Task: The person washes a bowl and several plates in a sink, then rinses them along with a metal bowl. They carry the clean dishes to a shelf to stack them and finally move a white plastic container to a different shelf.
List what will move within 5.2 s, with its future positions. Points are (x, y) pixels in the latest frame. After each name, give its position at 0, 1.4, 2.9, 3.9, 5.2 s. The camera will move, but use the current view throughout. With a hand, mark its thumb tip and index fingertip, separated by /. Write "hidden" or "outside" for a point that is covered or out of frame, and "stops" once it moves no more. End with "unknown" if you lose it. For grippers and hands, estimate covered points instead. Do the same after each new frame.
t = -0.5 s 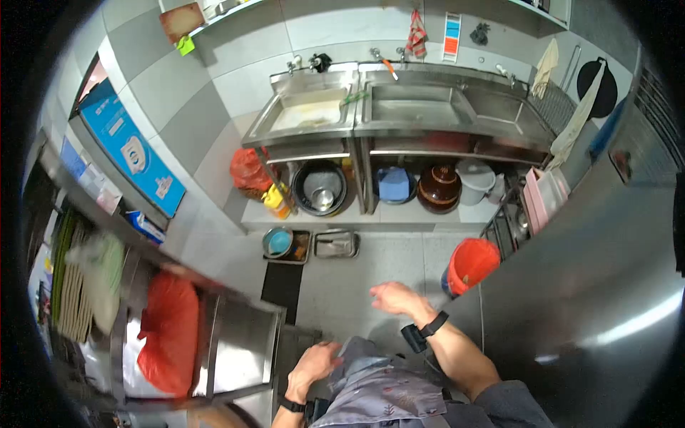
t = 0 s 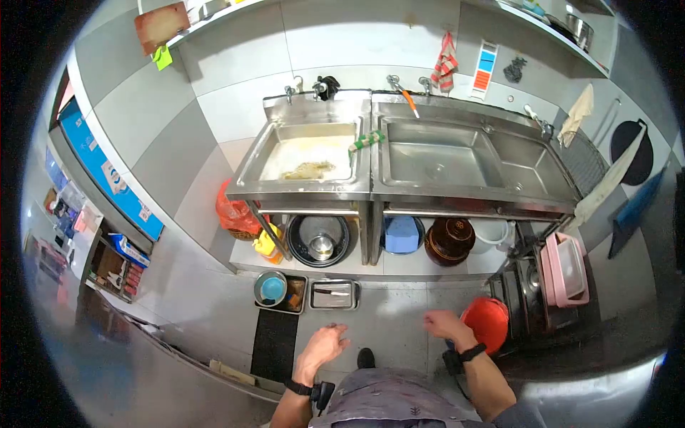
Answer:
white plastic container: (570, 267) (570, 267) (571, 260) (574, 240) (505, 153)
left hand: (347, 342)/(345, 328) (392, 270)/(392, 269) (444, 247)/(446, 251) (558, 232)/(552, 230) (508, 150)/(500, 145)
right hand: (425, 327)/(425, 320) (443, 274)/(444, 278) (579, 256)/(584, 251) (595, 245)/(595, 248) (533, 162)/(541, 153)

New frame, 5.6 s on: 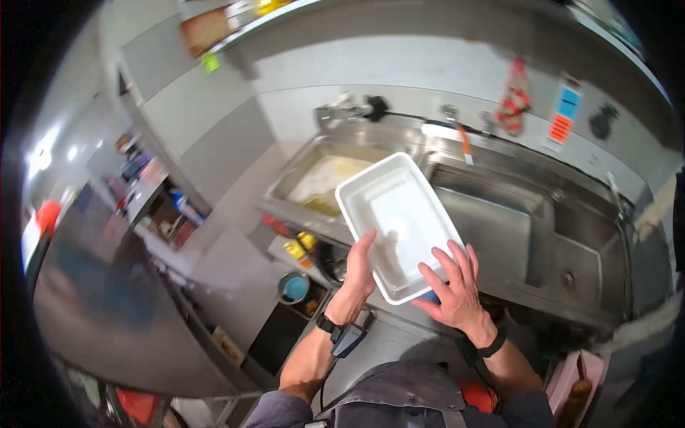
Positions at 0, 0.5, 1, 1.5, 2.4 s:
white plastic container: (399, 227) (216, 252) (134, 245) (37, 216) hidden
left hand: (373, 233)/(385, 230) (202, 268)/(220, 265) (124, 270)/(138, 268) unknown
right hand: (422, 297)/(427, 265) (266, 281)/(253, 266) (169, 263)/(158, 231) (51, 206)/(55, 184) unknown

